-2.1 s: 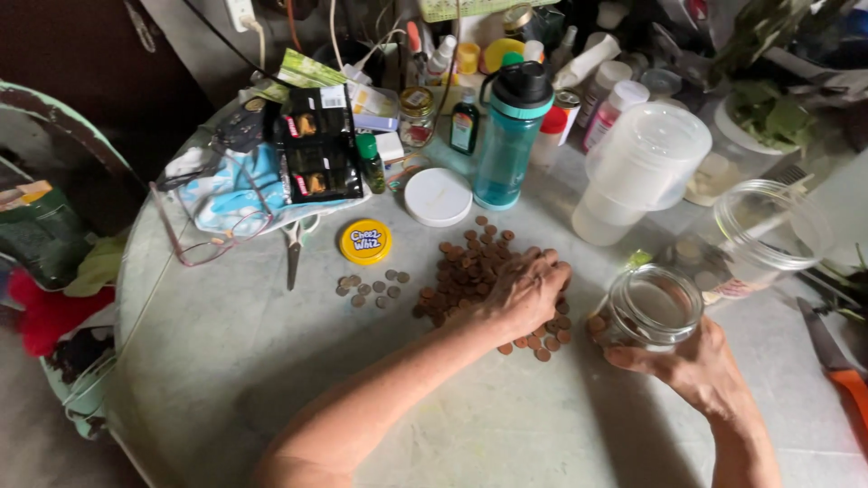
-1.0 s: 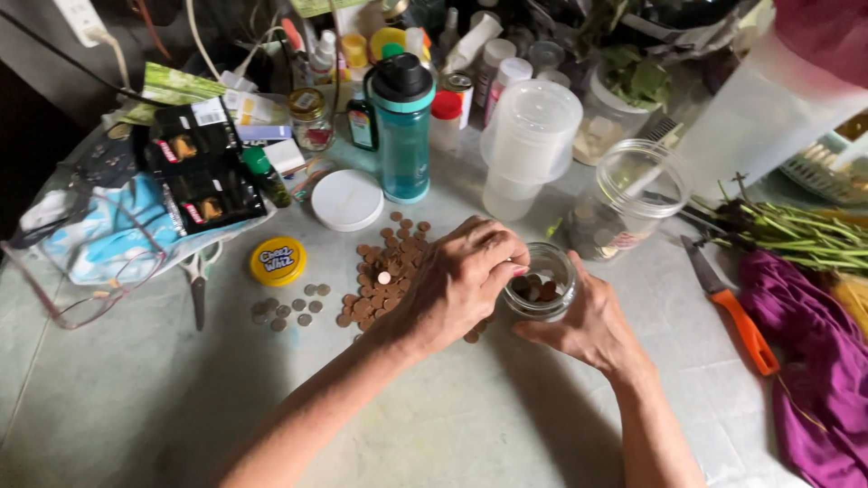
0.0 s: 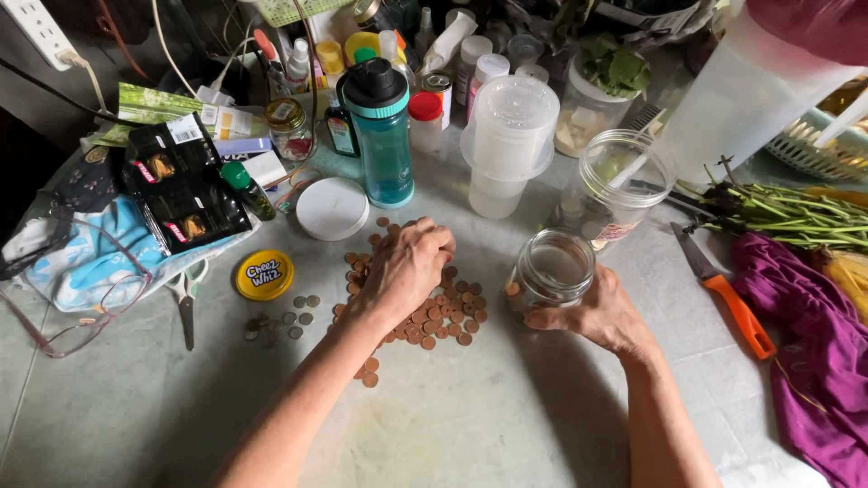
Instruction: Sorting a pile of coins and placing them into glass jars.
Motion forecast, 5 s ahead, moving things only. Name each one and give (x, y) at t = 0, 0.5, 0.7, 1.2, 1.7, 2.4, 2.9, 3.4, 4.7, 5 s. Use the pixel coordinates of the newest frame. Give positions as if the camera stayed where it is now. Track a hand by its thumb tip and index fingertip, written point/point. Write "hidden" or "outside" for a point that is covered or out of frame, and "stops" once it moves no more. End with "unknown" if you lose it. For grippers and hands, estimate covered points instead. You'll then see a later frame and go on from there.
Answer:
small clear glass jar: (549, 277) (552, 272) (550, 273) (544, 275) (527, 285) (531, 282) (550, 276) (550, 276) (528, 280) (530, 279)
left hand: (439, 250)/(445, 249) (427, 263)/(434, 259) (421, 264)/(432, 262) (444, 233)/(444, 229) (493, 259)/(492, 250) (500, 268)/(501, 259) (453, 266)/(455, 258) (448, 268)/(449, 249) (503, 266)/(503, 253) (504, 269)/(505, 255)
right hand: (532, 323)/(542, 254) (536, 318)/(546, 249) (533, 320)/(543, 252) (524, 321)/(537, 251) (514, 326)/(533, 260) (518, 325)/(536, 260) (530, 319)/(542, 257) (529, 320)/(541, 256) (513, 324)/(533, 258) (512, 323)/(532, 258)

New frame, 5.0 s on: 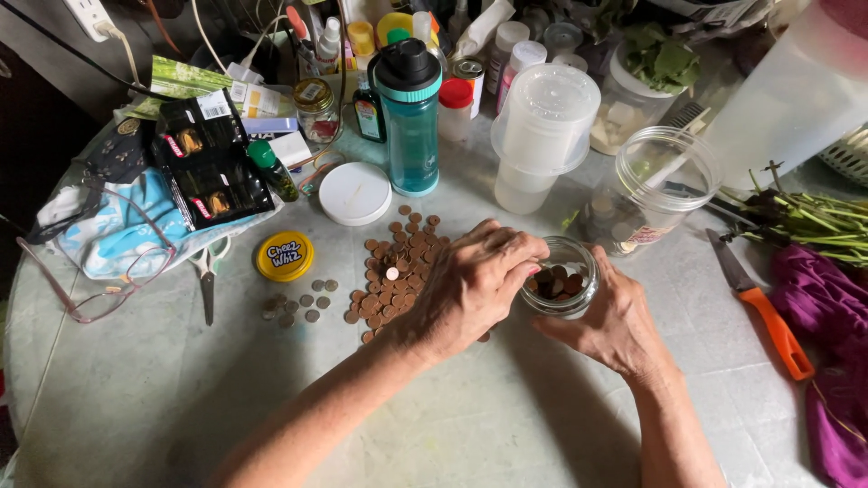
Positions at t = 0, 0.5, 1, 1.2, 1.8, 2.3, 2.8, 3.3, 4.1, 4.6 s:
small clear glass jar: (559, 281) (571, 273) (570, 274) (572, 275) (576, 275) (573, 276) (571, 280) (564, 284) (566, 281) (573, 276)
left hand: (535, 269)/(538, 254) (412, 199)/(423, 197) (404, 225)/(412, 220) (418, 237)/(427, 230) (435, 254)/(448, 261) (437, 267)/(444, 274) (447, 252)/(467, 243) (474, 247)/(483, 243) (490, 236)/(499, 229) (448, 256)/(465, 252)

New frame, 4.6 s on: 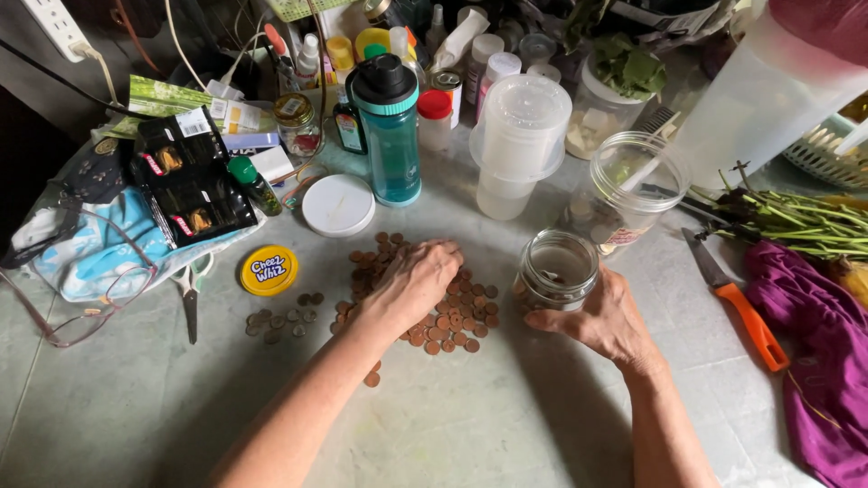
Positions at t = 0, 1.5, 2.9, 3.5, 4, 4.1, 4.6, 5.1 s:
left hand: (434, 261)/(450, 257) (484, 242)/(484, 238) (426, 263)/(451, 252) (448, 251)/(458, 246) (478, 211)/(479, 201) (479, 211)/(477, 201) (535, 258)/(536, 256) (495, 241)/(495, 239)
right hand: (532, 321)/(548, 253) (522, 329)/(543, 257) (534, 325)/(551, 252) (534, 319)/(554, 247) (528, 314)/(553, 242) (524, 310)/(554, 242) (513, 309)/(554, 246) (529, 312)/(560, 244)

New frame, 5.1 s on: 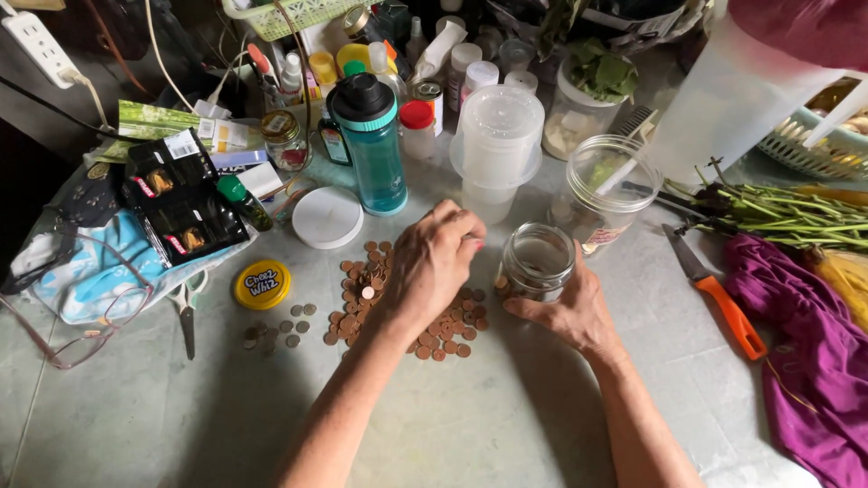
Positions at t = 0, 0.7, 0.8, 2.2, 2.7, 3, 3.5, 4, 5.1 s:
left hand: (474, 239)/(474, 238) (443, 258)/(443, 271) (444, 259)/(445, 270) (501, 237)/(507, 237) (428, 262)/(441, 265) (423, 266)/(434, 270) (425, 252)/(441, 249) (449, 242)/(456, 236) (464, 276)/(469, 281)

